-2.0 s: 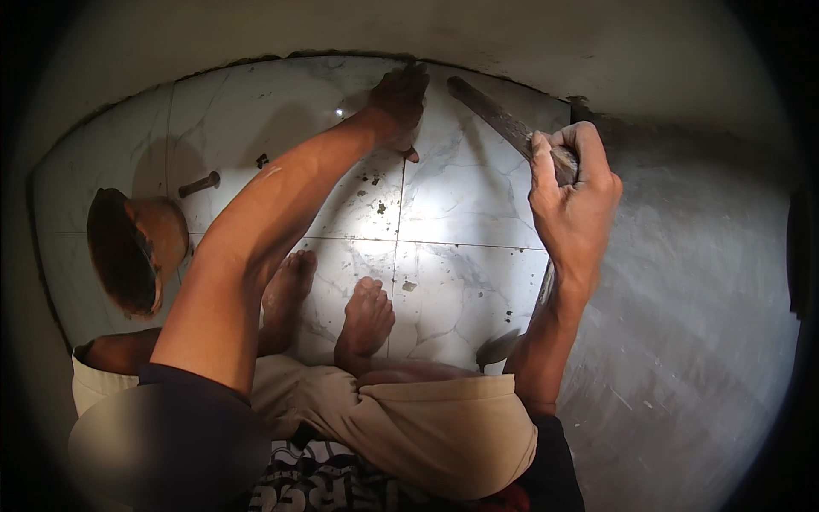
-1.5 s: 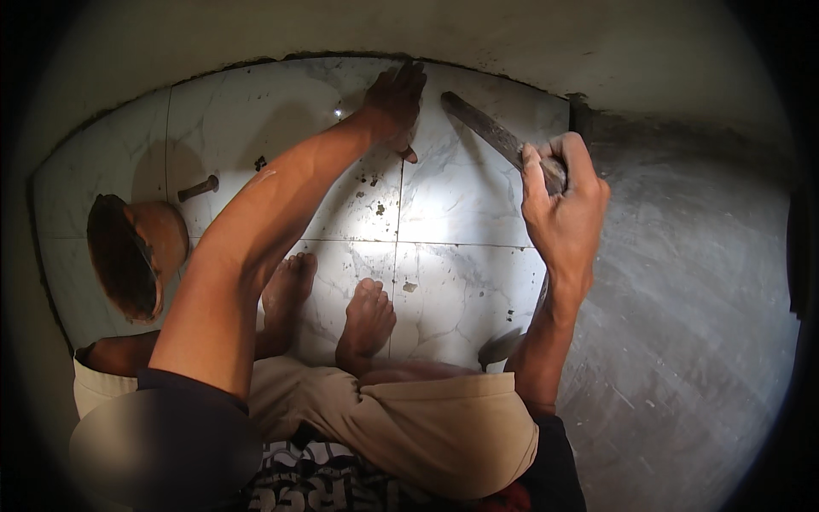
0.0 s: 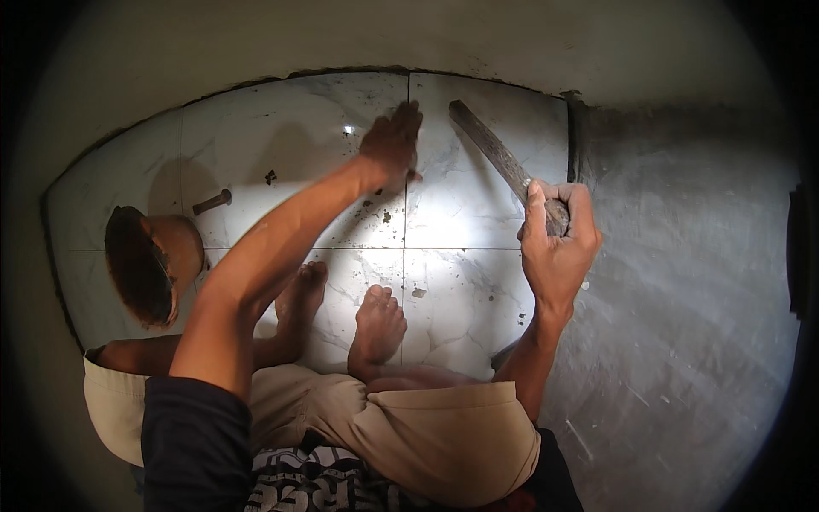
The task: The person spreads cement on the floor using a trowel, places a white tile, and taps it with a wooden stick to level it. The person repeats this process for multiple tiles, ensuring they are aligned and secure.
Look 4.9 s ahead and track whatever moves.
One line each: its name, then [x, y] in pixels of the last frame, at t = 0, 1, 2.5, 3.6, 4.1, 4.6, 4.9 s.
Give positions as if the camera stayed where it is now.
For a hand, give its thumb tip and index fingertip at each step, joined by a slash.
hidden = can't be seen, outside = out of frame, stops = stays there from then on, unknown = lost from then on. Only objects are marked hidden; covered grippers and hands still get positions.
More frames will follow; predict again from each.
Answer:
wooden-handled hammer: [509, 169] [500, 159] [489, 211] [540, 212] [527, 325] [514, 339] [464, 367]
left hand: [414, 177]/[416, 115] [411, 198]/[414, 130] [407, 129]/[418, 99] [407, 122]/[422, 88] [502, 167]/[536, 110] [491, 169]/[511, 119] [456, 167]/[453, 111]
right hand: [533, 190]/[543, 191] [521, 181]/[529, 185] [507, 250]/[516, 243] [538, 248]/[551, 245] [524, 368]/[524, 374] [486, 388]/[501, 394] [416, 397]/[433, 392]

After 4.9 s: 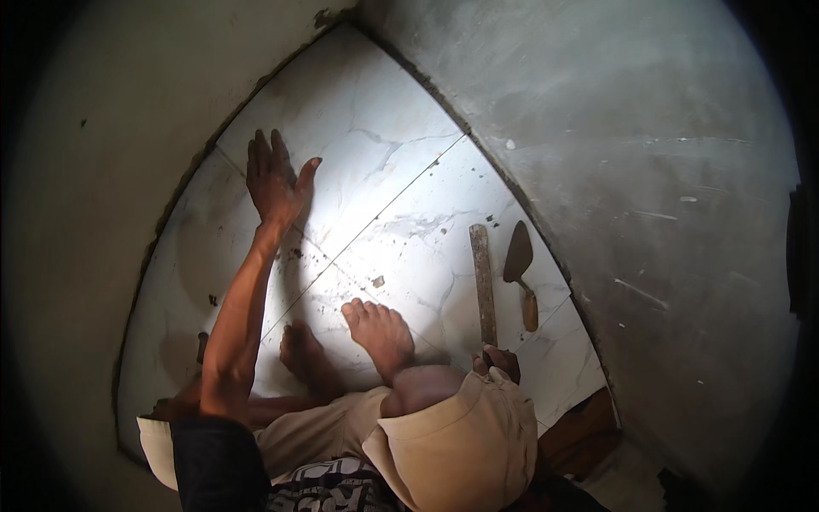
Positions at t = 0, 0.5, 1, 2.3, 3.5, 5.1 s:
wooden-handled hammer: [486, 305] [482, 315] [492, 278] [331, 184] [230, 163] [271, 124]
left hand: [323, 163]/[279, 130] [380, 227]/[371, 179] [309, 217]/[297, 140] [312, 220]/[294, 132] [351, 215]/[313, 152] [353, 220]/[306, 152]
right hand: [466, 362]/[474, 348] [363, 311]/[362, 308] [464, 322]/[467, 314] [359, 177]/[365, 162] [246, 147]/[247, 131] [288, 107]/[294, 93]

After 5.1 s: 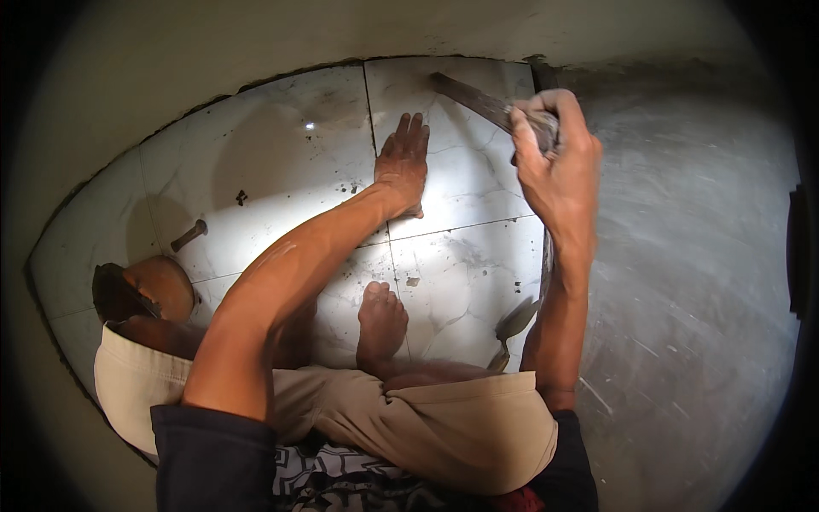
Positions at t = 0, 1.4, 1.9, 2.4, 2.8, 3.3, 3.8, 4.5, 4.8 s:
wooden-handled hammer: [499, 113] [472, 348] stops
left hand: [418, 210]/[422, 127] [404, 89]/[382, 50] [384, 120]/[355, 83] [399, 145]/[373, 110] [402, 142]/[375, 106] [407, 121]/[372, 88] [406, 121]/[370, 87] [465, 229]/[477, 184] [465, 225]/[480, 189]
right hand: [522, 116]/[532, 111] [370, 290]/[374, 287] [477, 316]/[485, 307] [510, 129]/[534, 135] [514, 123]/[541, 139] [521, 122]/[536, 139] [518, 128]/[540, 139] [524, 132]/[542, 137] [524, 139]/[542, 137]

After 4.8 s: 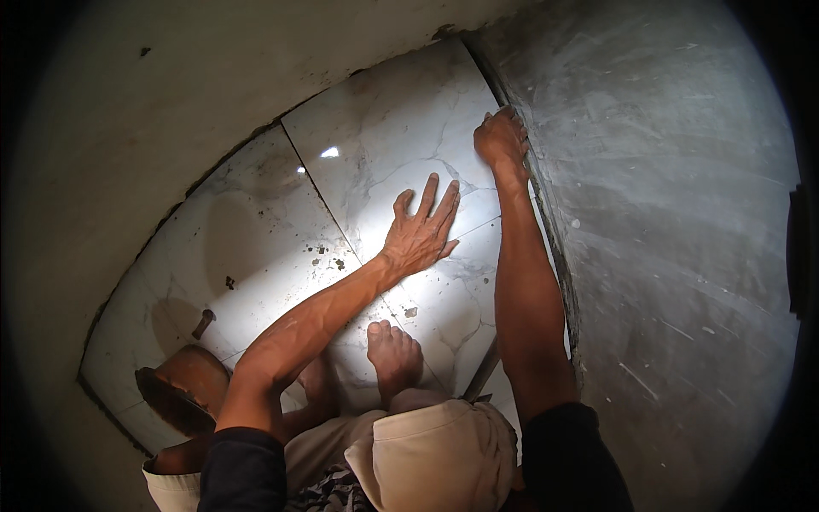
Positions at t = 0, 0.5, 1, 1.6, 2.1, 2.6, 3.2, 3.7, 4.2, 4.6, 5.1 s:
white marble-patterned tile: [399, 154] [402, 154] [399, 155] [400, 157] [400, 156] [401, 154] [402, 152] [402, 155] [409, 152] [415, 156] [417, 165]
left hand: [451, 240]/[453, 198] [453, 239]/[461, 205] [397, 138]/[361, 101] [435, 257]/[421, 207] [445, 244]/[452, 204] [441, 240]/[461, 211] [440, 253]/[461, 244] [439, 253]/[439, 245] [458, 258]/[475, 250] [450, 232]/[445, 193] [312, 151]/[308, 162]
right hand: [484, 123]/[505, 112] [486, 120]/[503, 119] [489, 130]/[507, 124] [475, 128]/[509, 116] [474, 122]/[507, 112] [479, 153]/[500, 117] [474, 153]/[497, 117] [480, 153]/[498, 120] [500, 222]/[486, 230] [492, 198]/[479, 191] [483, 205]/[483, 183]

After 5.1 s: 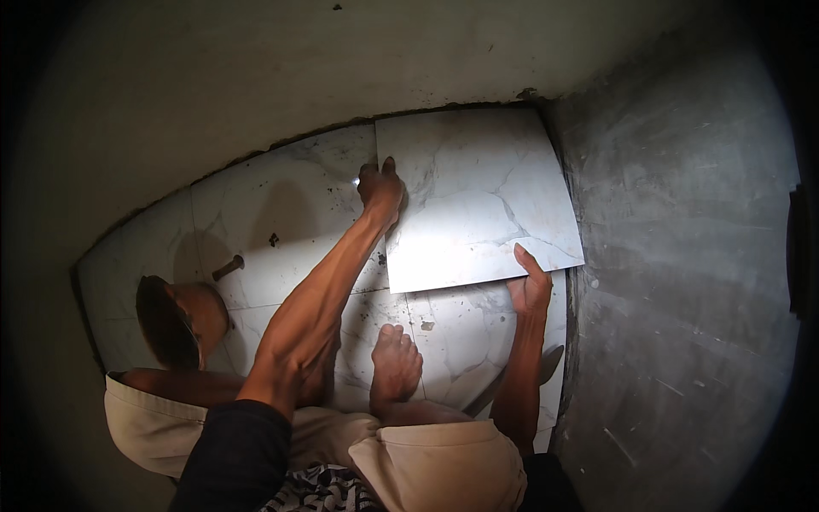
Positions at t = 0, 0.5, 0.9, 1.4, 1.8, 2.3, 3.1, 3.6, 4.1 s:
white marble-patterned tile: [476, 197] [416, 234] [284, 223] [260, 188] [219, 182] [225, 144] [230, 144] [223, 133] [223, 133]
orange cement bucket: [180, 323] [180, 323] [180, 323] [180, 323] [180, 323] [180, 323] [180, 323] [180, 323] [203, 314]
left hand: [391, 157]/[382, 166] [300, 204]/[296, 207] [192, 234]/[199, 224] [201, 213]/[198, 199] [184, 203]/[181, 184] [194, 185]/[188, 166] [194, 177]/[183, 153] [112, 233]/[120, 220] [169, 340]/[179, 327]
right hand: [520, 249]/[524, 234] [463, 313]/[459, 294] [260, 254]/[257, 250] [204, 211]/[200, 225] [186, 180]/[193, 176] [200, 96]/[218, 89] [247, 103]/[267, 73] [179, 219]/[192, 191] [181, 270]/[191, 255]

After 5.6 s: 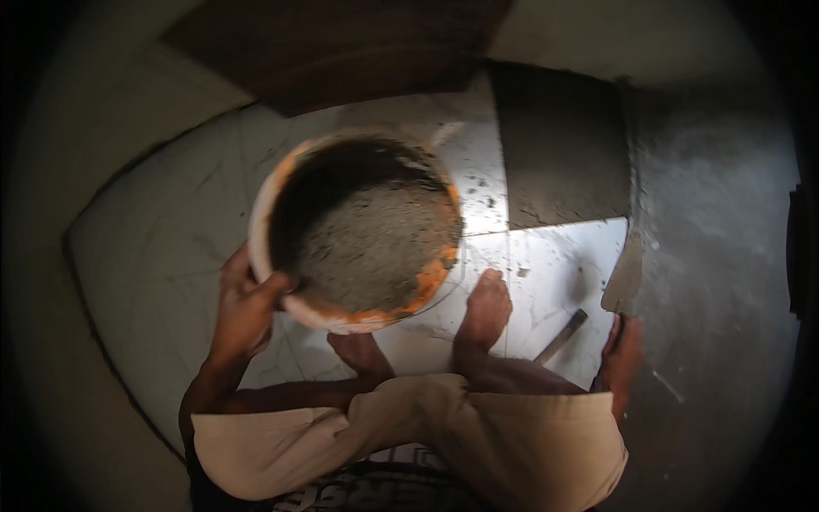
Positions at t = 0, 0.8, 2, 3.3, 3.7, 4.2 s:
orange cement bucket: [357, 230] [345, 230] [354, 228] [333, 237] stops
metal trowel with wooden handle: [621, 297] [409, 181] [399, 251] [609, 135] [620, 149] [606, 136]
left hand: [292, 278]/[282, 234] [306, 285]/[306, 231] [280, 283]/[273, 242] [239, 291]/[235, 255] stops
right hand: [616, 322]/[620, 320] [442, 223]/[445, 207] [424, 276]/[441, 273] [606, 145]/[612, 158] [618, 146]/[614, 159] [604, 132]/[602, 145]

